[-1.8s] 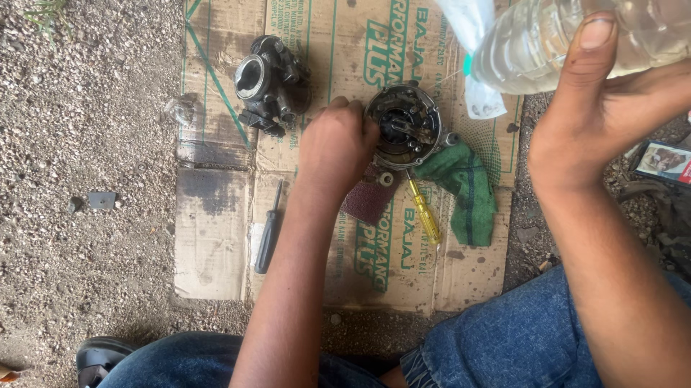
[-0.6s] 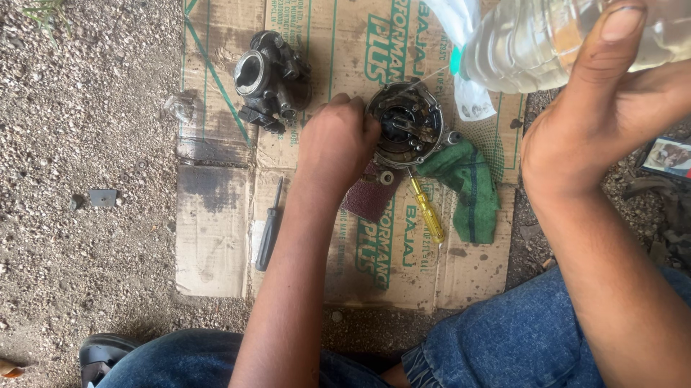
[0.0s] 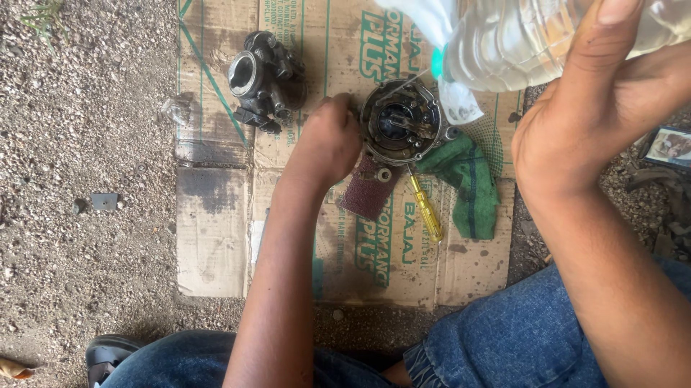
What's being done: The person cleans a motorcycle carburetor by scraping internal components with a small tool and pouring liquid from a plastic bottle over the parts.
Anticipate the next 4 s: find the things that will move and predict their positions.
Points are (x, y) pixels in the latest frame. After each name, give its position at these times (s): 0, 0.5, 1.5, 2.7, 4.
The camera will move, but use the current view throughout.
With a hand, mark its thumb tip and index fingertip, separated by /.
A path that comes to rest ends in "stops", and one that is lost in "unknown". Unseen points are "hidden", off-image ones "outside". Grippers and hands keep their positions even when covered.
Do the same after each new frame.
clear plastic bottle: (561, 32) (551, 47) (594, 32) (686, 4) (677, 2)
round metal carburetor bowl: (402, 122) (399, 123) (399, 122) (399, 121) (399, 141)
yellow screwdriver: (425, 207) (425, 207) (425, 207) (425, 207) (462, 104)
right hand: (604, 19)/(613, 12) (583, 28)/(605, 19) (616, 50)/(598, 15) outside/(614, 19) (461, 95)/(464, 88)

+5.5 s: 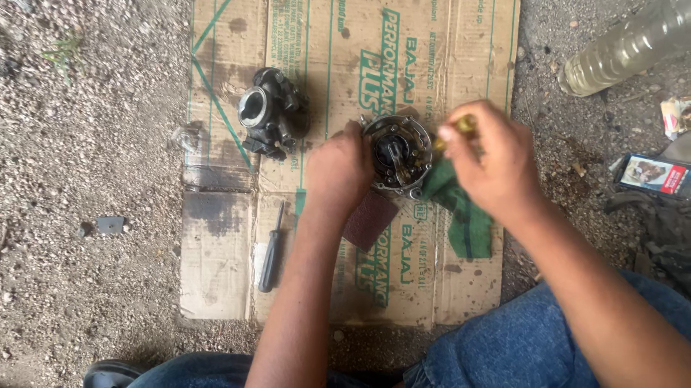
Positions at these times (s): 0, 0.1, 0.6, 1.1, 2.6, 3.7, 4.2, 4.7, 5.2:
round metal carburetor bowl: (397, 154) (398, 154) (397, 145) (405, 135) (408, 142) (410, 145) (410, 143) (414, 136) (415, 135)
yellow screwdriver: (446, 137) (447, 137) (459, 119) (460, 116) (436, 133) (439, 132) (436, 129) stops
maroon sandpaper piece: (369, 220) (369, 220) (369, 220) (373, 240) hidden hidden hidden (342, 246) hidden
left hand: (369, 138)/(357, 140) (367, 136)/(355, 139) (360, 146)/(349, 146) (381, 153)/(363, 169) (385, 158)/(361, 118) (387, 160)/(368, 135) (386, 158)/(367, 134) (411, 179)/(391, 178) (422, 185)/(374, 108)
right hand: (437, 121)/(445, 126) (444, 130)/(452, 130) (454, 115)/(474, 116) (458, 115)/(461, 119) (436, 131)/(438, 130) (437, 134)/(434, 137) (436, 128)/(432, 126) (423, 131)/(421, 128) (429, 126)/(427, 124)

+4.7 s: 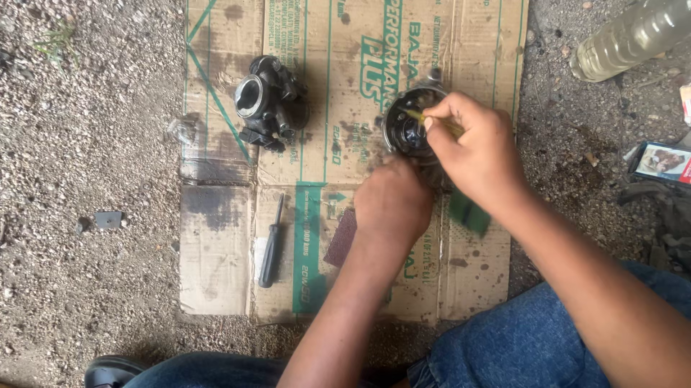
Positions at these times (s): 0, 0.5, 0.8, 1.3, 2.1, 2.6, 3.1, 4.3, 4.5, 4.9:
round metal carburetor bowl: (418, 126) (419, 124) (416, 125) (413, 123) (416, 123) (413, 123) (423, 129) (417, 136) (404, 129) (402, 122)
yellow screwdriver: (431, 121) (436, 118) (422, 133) (425, 144) (422, 142) (425, 140) (496, 98) (524, 70) (511, 76) (494, 84)
green rag: (470, 211) (470, 211) (481, 115) (498, 146) stops
left hand: (414, 170)/(393, 169) (426, 176)/(376, 96) (421, 173)/(377, 98) (424, 176)/(375, 99) (425, 176)/(377, 97) (424, 176)/(375, 97) (418, 182)/(378, 103) (405, 182)/(375, 143) (395, 174)/(366, 157) (365, 141)/(365, 134)
right hand: (427, 120)/(425, 117) (433, 114)/(432, 112) (421, 136)/(418, 138) (429, 150)/(430, 155) (422, 145)/(424, 151) (420, 148)/(425, 151) (514, 95)/(501, 91) (532, 51)/(532, 61) (517, 59)/(516, 70) (494, 75)/(498, 86)

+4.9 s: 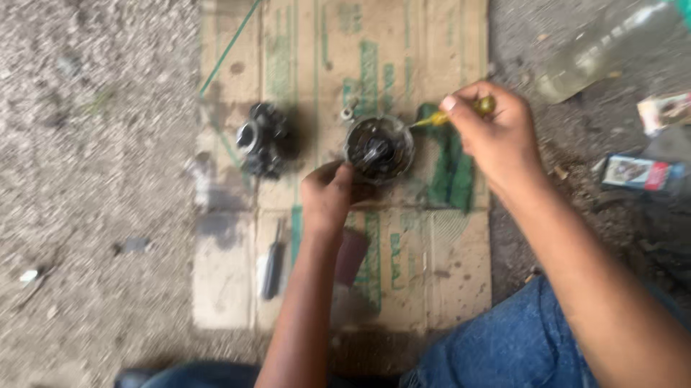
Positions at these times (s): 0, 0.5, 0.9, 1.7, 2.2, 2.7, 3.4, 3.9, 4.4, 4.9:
round metal carburetor bowl: (379, 149) (374, 136) (363, 159) (370, 151) stops
yellow screwdriver: (447, 115) (438, 125) (421, 143) (421, 151) (421, 154) (424, 153) (426, 147) (428, 148) (412, 169) (405, 168)
left hand: (346, 166)/(349, 160) (347, 156)/(337, 146) (364, 193)/(344, 187) (376, 177)/(346, 135) (366, 174)/(342, 137) (360, 171)/(344, 138) stops
right hand: (446, 108)/(450, 117) (438, 119)/(438, 127) (411, 143)/(409, 141) (415, 149)/(414, 155) (413, 150)/(415, 161) (415, 144)/(418, 161) (419, 136)/(416, 150) (423, 137)/(418, 151) (412, 152)/(404, 167) (408, 157)/(398, 167)

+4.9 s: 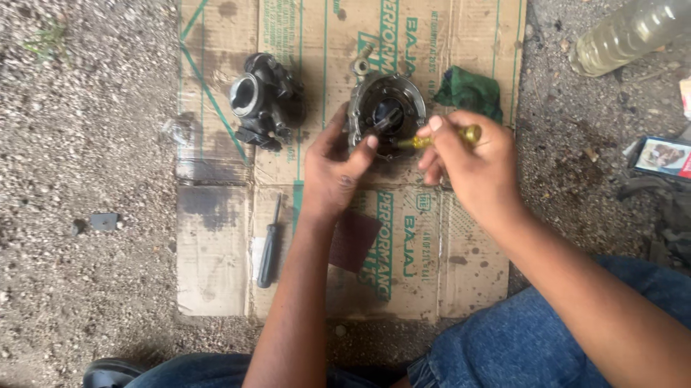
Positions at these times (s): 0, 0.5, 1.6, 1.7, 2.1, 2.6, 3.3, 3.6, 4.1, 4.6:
yellow screwdriver: (431, 140) (432, 144) (427, 142) (431, 146) (420, 148) (423, 146) (415, 150) (411, 148) (418, 151) (458, 129)
left hand: (375, 140)/(353, 104) (375, 140)/(355, 104) (359, 139)/(350, 106) (358, 139)/(352, 107) (364, 143)/(354, 109) (362, 140)/(352, 109) (354, 134)/(352, 107) (355, 133)/(350, 108) (354, 132)/(352, 110) (358, 142)/(358, 109)
right hand: (434, 127)/(422, 139) (432, 131)/(422, 141) (425, 135)/(417, 146) (426, 135)/(420, 146) (414, 144)/(412, 154) (416, 142)/(412, 149) (413, 148)/(408, 154) (408, 149)/(400, 153) (406, 140)/(417, 159) (454, 114)/(451, 130)

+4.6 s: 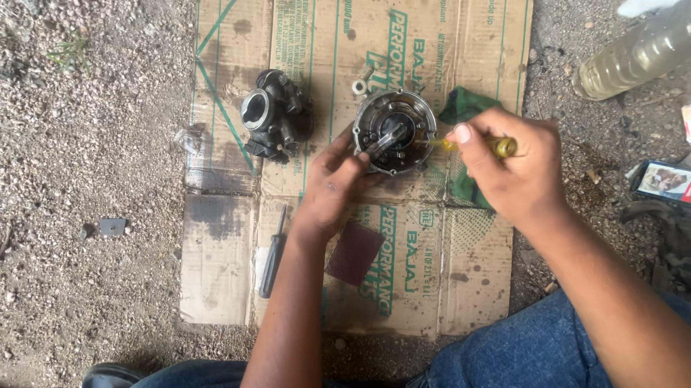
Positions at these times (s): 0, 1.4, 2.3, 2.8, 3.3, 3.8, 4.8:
round metal carburetor bowl: (395, 131) (402, 135) (403, 132) (404, 131) (406, 134) stops
yellow screwdriver: (464, 144) (431, 164) (454, 147) (457, 150) (472, 135) (478, 125) (478, 125)
left hand: (366, 155)/(366, 122) (368, 161)/(372, 126) (369, 159)/(370, 121) (372, 155)/(371, 121) (383, 151)/(374, 122) stops
right hand: (461, 129)/(458, 145) (419, 156)/(421, 169) (446, 132)/(452, 156) (456, 127)/(460, 151) (468, 111)/(481, 136) (476, 104)/(482, 131) (475, 102)/(483, 126)

